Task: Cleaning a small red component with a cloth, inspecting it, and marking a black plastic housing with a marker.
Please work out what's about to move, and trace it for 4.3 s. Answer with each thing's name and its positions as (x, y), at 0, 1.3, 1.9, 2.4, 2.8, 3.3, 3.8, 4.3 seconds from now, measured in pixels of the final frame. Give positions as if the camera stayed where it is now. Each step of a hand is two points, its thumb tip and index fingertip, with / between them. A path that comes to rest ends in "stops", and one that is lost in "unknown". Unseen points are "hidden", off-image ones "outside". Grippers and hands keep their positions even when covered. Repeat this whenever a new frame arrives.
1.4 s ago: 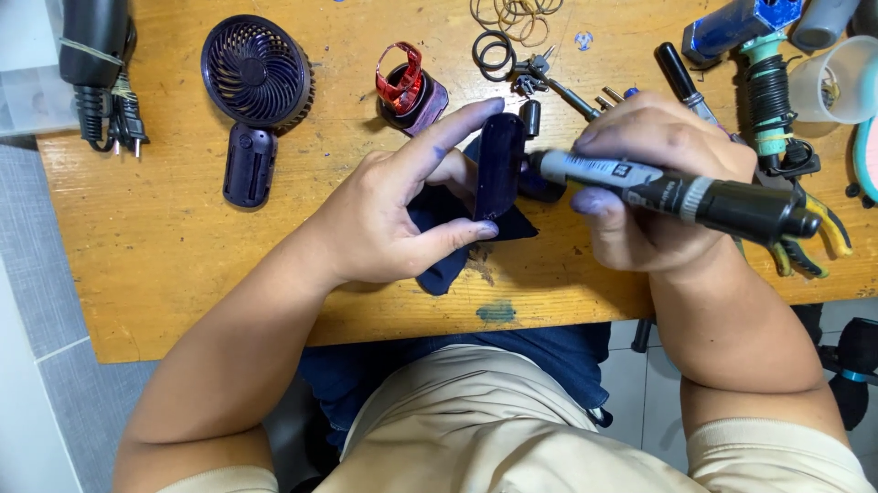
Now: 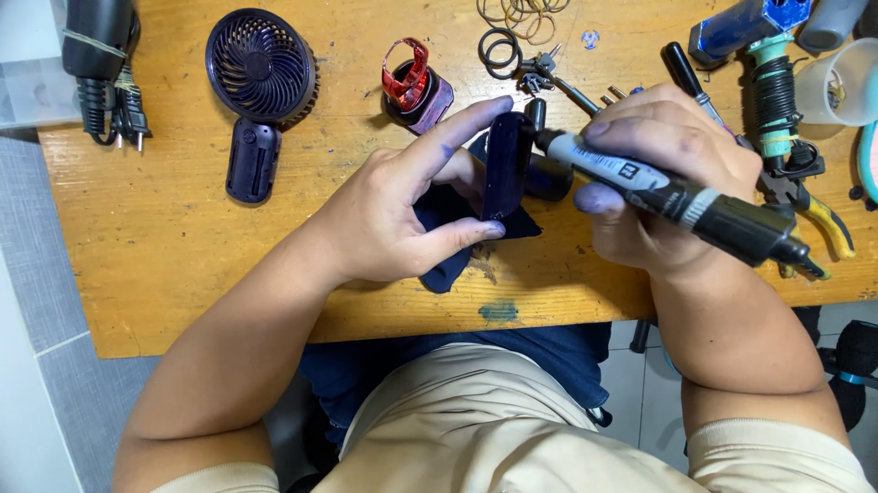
large black and grey marker: (672, 197) (681, 200) (675, 201) (678, 205) (666, 208) (663, 204) (652, 212) (696, 180)
right hand: (587, 191)/(592, 137) (597, 193)/(597, 146) (592, 194)/(596, 142) (594, 197)/(594, 153) (584, 201)/(590, 150) (587, 198)/(594, 143) (575, 205)/(584, 147) (615, 179)/(617, 129)

